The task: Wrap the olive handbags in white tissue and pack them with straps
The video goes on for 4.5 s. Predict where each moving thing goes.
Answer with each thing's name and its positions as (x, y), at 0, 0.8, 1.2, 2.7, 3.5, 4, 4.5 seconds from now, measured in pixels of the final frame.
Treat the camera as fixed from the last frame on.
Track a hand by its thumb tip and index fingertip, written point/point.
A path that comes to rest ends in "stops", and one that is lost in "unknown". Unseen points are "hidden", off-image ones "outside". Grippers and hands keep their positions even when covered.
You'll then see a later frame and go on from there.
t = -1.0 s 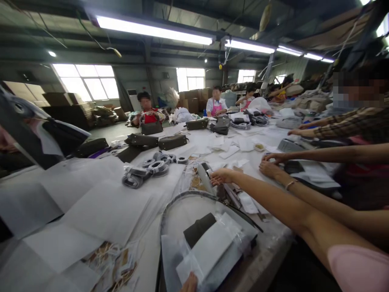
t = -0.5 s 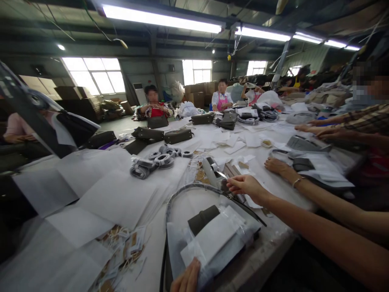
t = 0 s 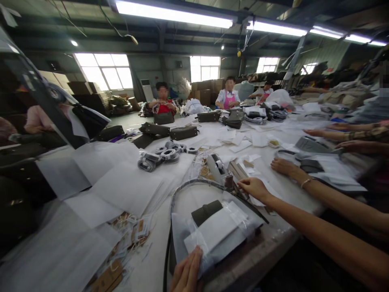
olive handbag wrapped in white tissue: (214, 231) (217, 234) (214, 233) (211, 231) (198, 223) (186, 213) (169, 199)
coiled strap in clear wrap: (181, 148) (181, 148) (181, 148) (181, 148) (180, 147) (179, 147) (196, 144)
left hand: (193, 270)/(199, 250) (193, 273)/(195, 247) (196, 268)/(197, 249) (196, 274)/(204, 254) (154, 254)/(134, 237) unknown
right hand: (235, 182)/(237, 187) (201, 250)/(201, 249) (200, 248)/(199, 245) (187, 213)/(186, 214) (227, 181)/(224, 171) (176, 158)/(171, 153) (189, 149)/(192, 148)

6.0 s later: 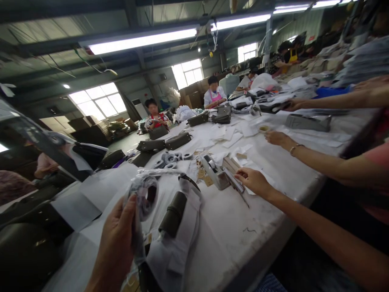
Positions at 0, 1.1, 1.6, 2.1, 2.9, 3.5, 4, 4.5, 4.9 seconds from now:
olive handbag wrapped in white tissue: (170, 231) (172, 232) (171, 237) (168, 247) (163, 251) (164, 246) (167, 247) (175, 228) (167, 254)
coiled strap in clear wrap: (145, 197) (151, 202) (151, 205) (150, 204) (154, 204) (150, 211) (153, 214) (155, 209) (154, 217)
brown and white paper strip: (234, 180) (250, 195) (253, 201) (179, 212) (169, 216) (154, 215) (149, 217) (154, 216) (157, 214)
left hand: (142, 196)/(144, 193) (149, 207)/(153, 202) (150, 207)/(153, 201) (152, 208)/(161, 207) (157, 216)/(157, 200) (157, 212)/(156, 202) (152, 217)/(160, 216) (155, 232)/(145, 207) (160, 227)/(158, 208)
right hand: (234, 177)/(235, 178) (260, 199)/(259, 200) (260, 201)/(258, 200) (188, 214)/(191, 221) (156, 206)/(153, 213) (162, 212)/(155, 211) (158, 214)/(164, 219) (155, 222)/(158, 226) (160, 220)/(156, 216)

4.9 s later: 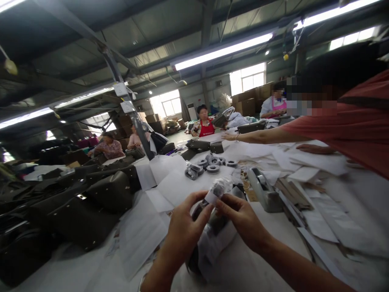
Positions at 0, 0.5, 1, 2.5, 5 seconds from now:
olive handbag wrapped in white tissue: (216, 231) (219, 218) (219, 216) (219, 226) (250, 250)
coiled strap in clear wrap: (213, 197) (207, 195) (206, 195) (210, 203) (243, 196)
brown and white paper strip: (211, 197) (208, 194) (207, 194) (213, 201) (247, 198)
left hand: (214, 208)/(212, 193) (210, 199)/(201, 190) (209, 200)/(202, 192) (215, 209)/(210, 199) (185, 191)/(184, 190)
right hand: (215, 202)/(209, 199) (266, 180)/(269, 185) unknown

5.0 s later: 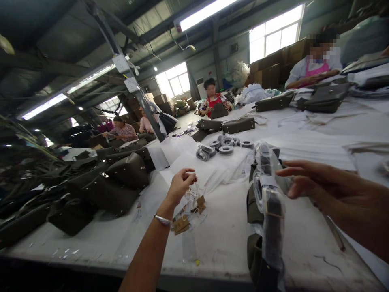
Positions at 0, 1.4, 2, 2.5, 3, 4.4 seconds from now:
hang tag with string: (193, 191) (268, 196) (386, 259) (298, 211) (387, 267) (311, 273)
left hand: (196, 174)/(196, 172) (248, 124)/(244, 108) (339, 158)/(337, 131) (328, 164)/(320, 143) (323, 174)/(309, 150) (244, 228)/(247, 222)

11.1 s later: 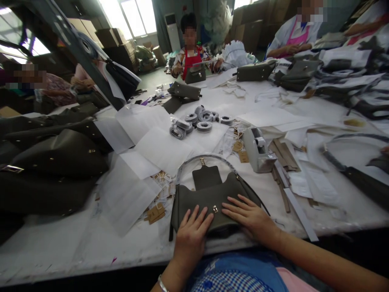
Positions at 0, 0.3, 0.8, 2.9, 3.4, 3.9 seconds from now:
white tissue sheet: (155, 152) (155, 152) (155, 152) (155, 152) (147, 153) (137, 144)
left hand: (204, 230)/(213, 215) (215, 232)/(214, 208) (217, 238)/(222, 221) unknown
right hand: (240, 221)/(222, 211) (233, 226)/(217, 206) (227, 221)/(217, 204) (255, 113)/(248, 117) (157, 177)/(146, 165) (157, 132)/(153, 133)

